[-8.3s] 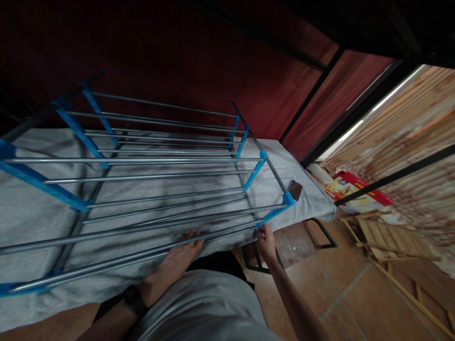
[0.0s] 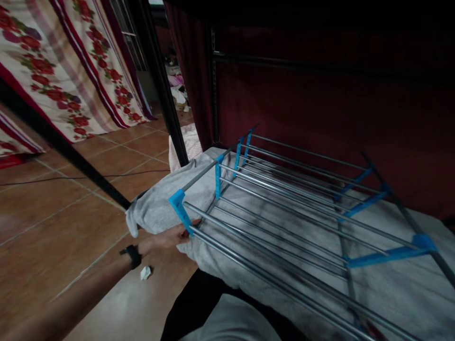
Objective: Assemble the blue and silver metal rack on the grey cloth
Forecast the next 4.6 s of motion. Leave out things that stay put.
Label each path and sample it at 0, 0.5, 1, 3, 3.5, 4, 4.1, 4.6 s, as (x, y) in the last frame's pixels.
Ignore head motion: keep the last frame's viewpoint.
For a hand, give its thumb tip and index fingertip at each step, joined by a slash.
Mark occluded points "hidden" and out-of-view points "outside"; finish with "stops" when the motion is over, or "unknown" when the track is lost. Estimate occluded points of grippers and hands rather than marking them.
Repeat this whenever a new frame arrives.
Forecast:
blue and silver metal rack: hidden (274, 203) (274, 203) (274, 203) (274, 203) (275, 195) (282, 200) (284, 203)
silver metal rod: (274, 241) (274, 241) (274, 241) (274, 219) (276, 217) (273, 213) (277, 214) (272, 214)

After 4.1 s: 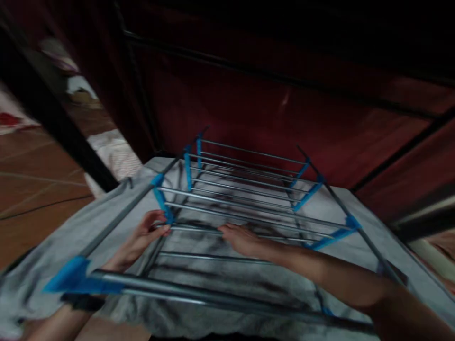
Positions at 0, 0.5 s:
left hand: (167, 227)/(163, 219) (161, 220)/(171, 213)

